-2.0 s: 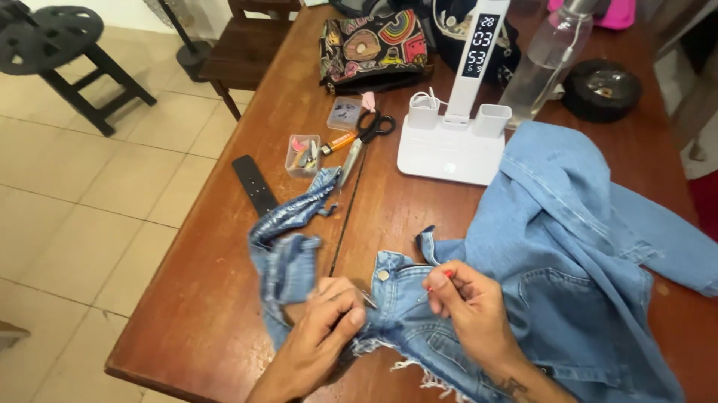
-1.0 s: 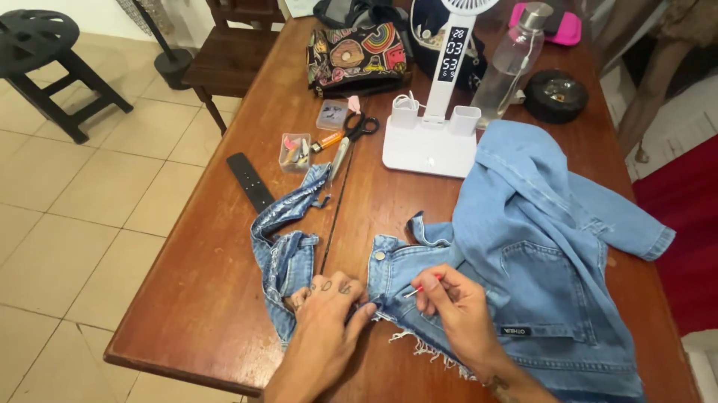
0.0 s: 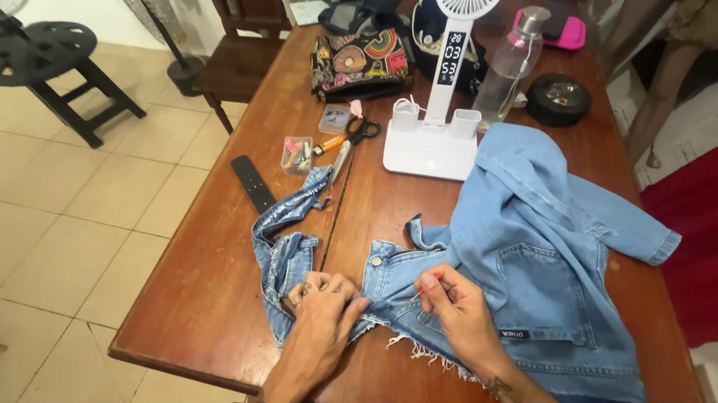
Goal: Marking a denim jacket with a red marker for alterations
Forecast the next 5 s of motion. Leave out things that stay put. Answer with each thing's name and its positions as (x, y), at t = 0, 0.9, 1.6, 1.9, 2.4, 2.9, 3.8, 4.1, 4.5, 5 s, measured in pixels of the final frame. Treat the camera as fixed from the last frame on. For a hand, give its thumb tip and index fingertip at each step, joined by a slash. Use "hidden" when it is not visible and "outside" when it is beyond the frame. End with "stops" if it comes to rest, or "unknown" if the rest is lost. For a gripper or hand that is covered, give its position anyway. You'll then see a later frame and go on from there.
light blue denim jacket with frayed trim: (500, 259) (479, 258) (476, 258) (479, 258) (478, 257) (501, 257) (506, 243) stops
small red marker-like tool with metal tip: (424, 287) (395, 288) (389, 296) (397, 286) (395, 290) (426, 263) (423, 266) (424, 271) (418, 271) (422, 257)
left hand: (366, 300)/(354, 314) (357, 295)/(352, 295) (348, 290)/(345, 291) (345, 292)/(345, 285) (340, 285)/(341, 293) (405, 313)/(380, 290) (384, 270)/(370, 278) (382, 268)/(368, 276) (382, 272)/(369, 279) (383, 258)/(371, 265)
right hand: (426, 276)/(417, 291) (381, 289)/(381, 302) (379, 298)/(374, 312) (382, 286)/(382, 302) (383, 293)/(377, 304) (419, 256)/(413, 268) (418, 268)/(410, 270) (415, 273)/(408, 274) (408, 275)/(403, 276) (412, 259)/(406, 261)

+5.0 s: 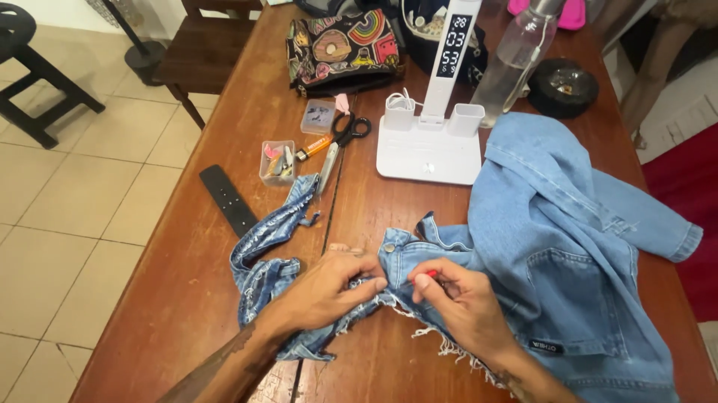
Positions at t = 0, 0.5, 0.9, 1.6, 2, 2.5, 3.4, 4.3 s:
light blue denim jacket with frayed trim: (521, 264) (525, 234) stops
small red marker-like tool with metal tip: (429, 275) (428, 236) (428, 236) (433, 232) (425, 241) (434, 233) (424, 243) (436, 220)
left hand: (385, 283)/(372, 291) (388, 248)/(385, 257) (386, 249)/(378, 259) (383, 242)/(374, 254) (383, 241)/(373, 256) (377, 235)/(367, 249) (381, 239)/(375, 253) (398, 260)/(386, 260)
right hand: (417, 280)/(410, 281) (418, 238)/(413, 244) (417, 240)/(410, 245) (423, 237)/(413, 241) (415, 247)/(405, 246) (423, 234)/(413, 238) (414, 245)/(405, 245) (429, 224)/(419, 220)

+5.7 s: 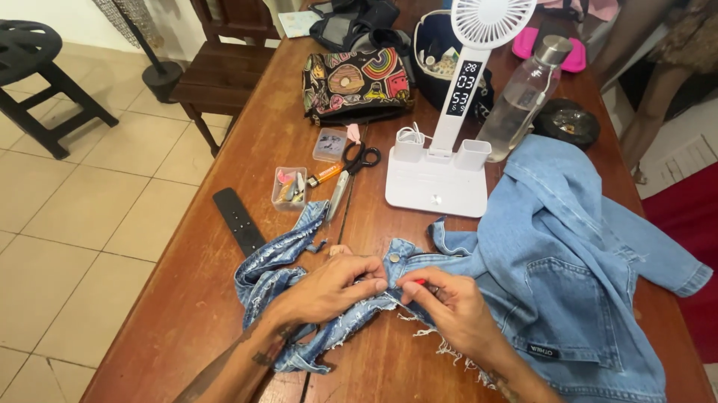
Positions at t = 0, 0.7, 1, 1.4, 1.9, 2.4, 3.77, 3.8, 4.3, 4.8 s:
small red marker-like tool with metal tip: (416, 282) (425, 273) (409, 288) (428, 273) (420, 276) (444, 273) (427, 270) (427, 270) (410, 286) (423, 271)
left hand: (385, 283)/(375, 293) (382, 275)/(370, 287) (382, 273)/(370, 287) (380, 268)/(369, 282) (379, 269)/(368, 283) (384, 293)/(372, 294) (377, 287)/(370, 295) (377, 287)/(370, 295) (379, 283)/(367, 297) (377, 279)/(366, 290)
right hand: (406, 287)/(398, 285) (415, 273)/(405, 277) (403, 290)/(390, 281) (417, 273)/(407, 274) (411, 278)/(401, 275) (430, 275)/(422, 279) (420, 274)/(410, 278) (420, 274)/(410, 278) (404, 291)/(394, 289) (416, 274)/(404, 277)

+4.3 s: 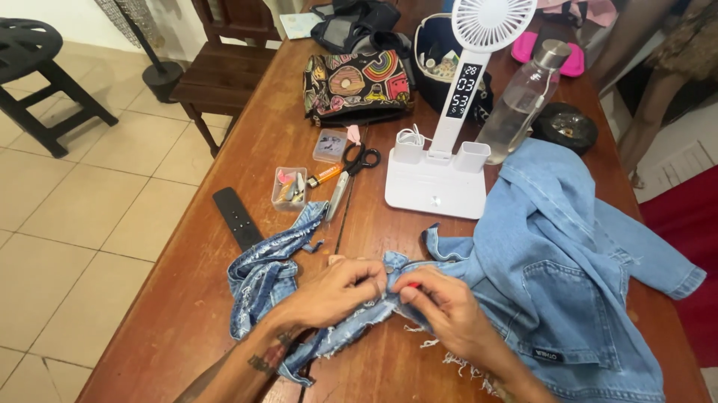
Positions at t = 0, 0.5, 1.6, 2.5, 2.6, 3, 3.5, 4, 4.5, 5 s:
small red marker-like tool with metal tip: (412, 285) (425, 271) (433, 267) (413, 279) (424, 272) (415, 277) stops
left hand: (380, 283)/(369, 296) (379, 278)/(368, 289) (399, 299)/(387, 296) (385, 281)/(370, 290) (384, 281)/(370, 290) (385, 279)/(367, 289) (382, 275)/(361, 286) stops
right hand: (405, 291)/(395, 289) (417, 274)/(405, 277) (422, 271)/(415, 270) (405, 284)/(396, 282) (415, 278)/(403, 279) stops

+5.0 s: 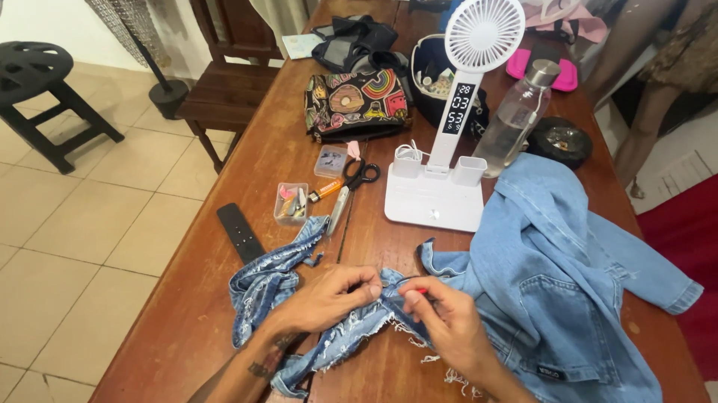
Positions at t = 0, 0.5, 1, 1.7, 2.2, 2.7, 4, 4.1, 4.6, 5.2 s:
small red marker-like tool with metal tip: (417, 291) (444, 281) (429, 272) (421, 286) (419, 287) (404, 297) (403, 295) (400, 297) (445, 278) (424, 280)
left hand: (382, 286)/(364, 302) (373, 294)/(355, 301) (398, 309)/(383, 305) (381, 288)/(360, 303) (383, 289)/(358, 304) (381, 292)/(356, 304) (378, 287)/(350, 302) (377, 287)/(354, 305) (379, 322)/(367, 320) (396, 303)/(376, 305)
right hand: (410, 296)/(400, 294) (437, 281)/(426, 284) (422, 279)/(414, 272) (413, 291)/(403, 291) (410, 291)/(401, 290) (396, 302)/(387, 297) (394, 302)/(386, 295) (391, 305)/(382, 299) (435, 278)/(434, 275) (414, 284)/(409, 284)

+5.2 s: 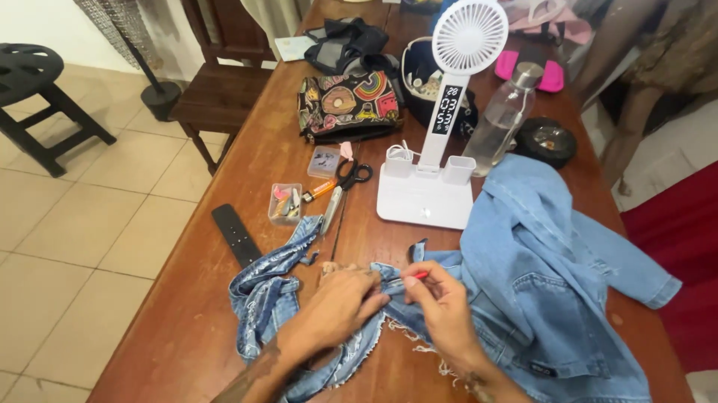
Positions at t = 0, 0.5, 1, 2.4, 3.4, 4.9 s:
light blue denim jacket with frayed trim: (512, 288) (508, 285) (507, 285) (511, 297) (503, 292) (497, 283)
small red marker-like tool with metal tip: (416, 275) (414, 280) (410, 281) (445, 295) (424, 267) (401, 284)
left hand: (389, 297)/(370, 300) (378, 280)/(362, 297) (377, 279)/(357, 297) (384, 345)/(372, 339) (356, 285)/(354, 281) (361, 300)/(346, 304)
right hand: (406, 279)/(402, 279) (405, 283)/(397, 284) (402, 283)/(394, 285) (436, 301)/(435, 288) (414, 269)/(409, 267) (392, 290)/(387, 291)

